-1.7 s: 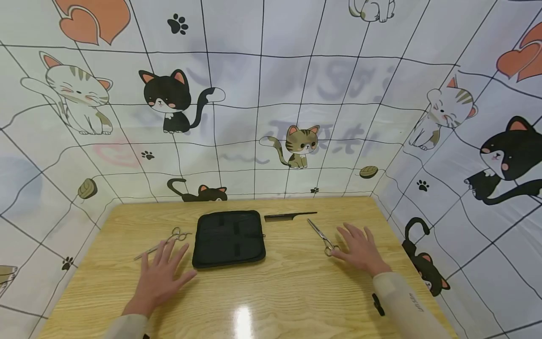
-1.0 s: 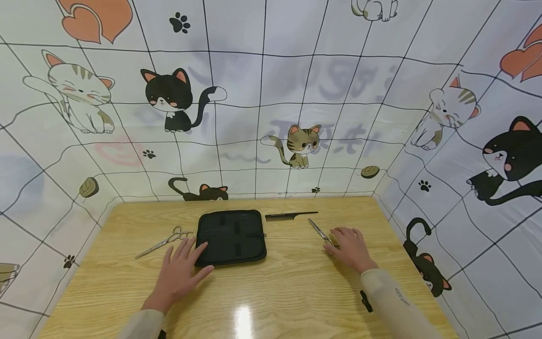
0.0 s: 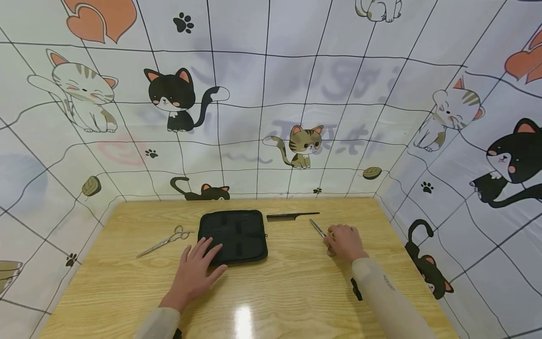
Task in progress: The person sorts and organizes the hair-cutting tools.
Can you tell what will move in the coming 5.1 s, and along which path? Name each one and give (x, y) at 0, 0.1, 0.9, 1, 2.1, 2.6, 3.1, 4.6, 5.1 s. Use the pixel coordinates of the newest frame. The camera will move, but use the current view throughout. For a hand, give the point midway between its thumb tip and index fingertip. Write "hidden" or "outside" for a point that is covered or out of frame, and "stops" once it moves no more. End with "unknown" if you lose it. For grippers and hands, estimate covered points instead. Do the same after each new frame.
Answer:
silver thinning shears: (324, 235) (323, 235) (322, 239) (322, 240) (307, 237) (297, 235) (286, 236) (277, 236) (274, 236)
left hand: (227, 257) (227, 257) (229, 256) (230, 256) (233, 253) (245, 247) (262, 242) (275, 247) (273, 248)
right hand: (330, 236) (330, 238) (327, 244) (327, 246) (311, 240) (300, 237) (289, 237) (279, 236) (277, 236)

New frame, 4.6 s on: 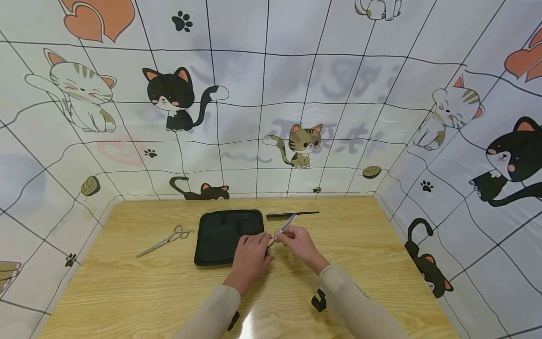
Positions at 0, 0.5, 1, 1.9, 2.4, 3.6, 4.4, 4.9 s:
black zippered tool case: (230, 236) (230, 236) (230, 236) (232, 236) (233, 238) (243, 244) (250, 251) (254, 256)
silver thinning shears: (277, 235) (274, 236) (264, 233) (231, 230) (218, 231) (202, 235) (212, 238) (215, 242)
left hand: (275, 246) (273, 248) (264, 245) (234, 239) (221, 240) (203, 244) (205, 250) (207, 252)
right hand: (279, 235) (276, 236) (278, 235) (263, 235) (260, 241) (272, 251) unknown

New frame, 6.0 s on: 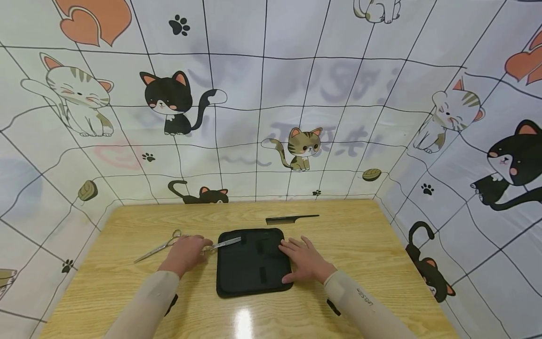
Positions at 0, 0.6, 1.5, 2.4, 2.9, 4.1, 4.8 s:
silver thinning shears: (218, 246) (221, 243) (230, 241) (234, 240) (237, 238) (239, 239) (243, 238)
left hand: (213, 253) (215, 249) (216, 243) (221, 243) (223, 242) (227, 243) (231, 243)

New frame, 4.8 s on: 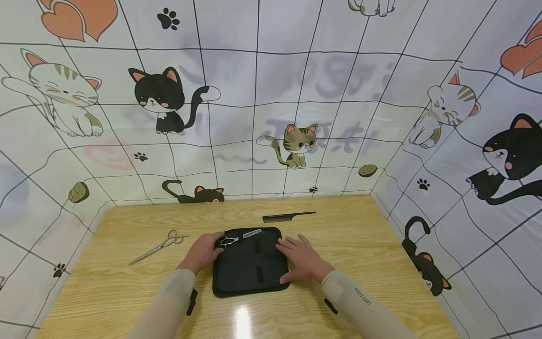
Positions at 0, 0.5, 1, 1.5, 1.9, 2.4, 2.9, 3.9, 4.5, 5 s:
left hand: (227, 242) (228, 241) (232, 242) (233, 241) stops

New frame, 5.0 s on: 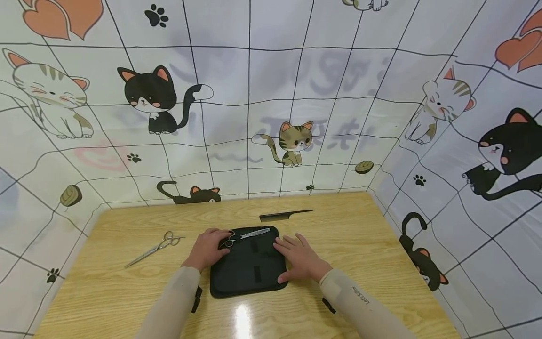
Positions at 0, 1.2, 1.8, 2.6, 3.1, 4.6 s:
left hand: (233, 242) (221, 238) (205, 241) (181, 246) (172, 248) (162, 255)

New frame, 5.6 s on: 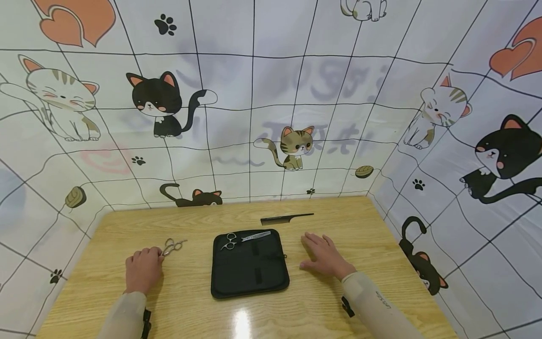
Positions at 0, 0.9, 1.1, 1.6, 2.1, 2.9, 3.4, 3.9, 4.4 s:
silver hair-cutting scissors: (159, 256) (167, 248) (170, 247) (177, 246) (183, 245) (196, 244) (215, 243) (239, 247) (246, 250)
left hand: (163, 258) (173, 248) (176, 247) (183, 244) (187, 244) (200, 244) (219, 244) (240, 247) (253, 249)

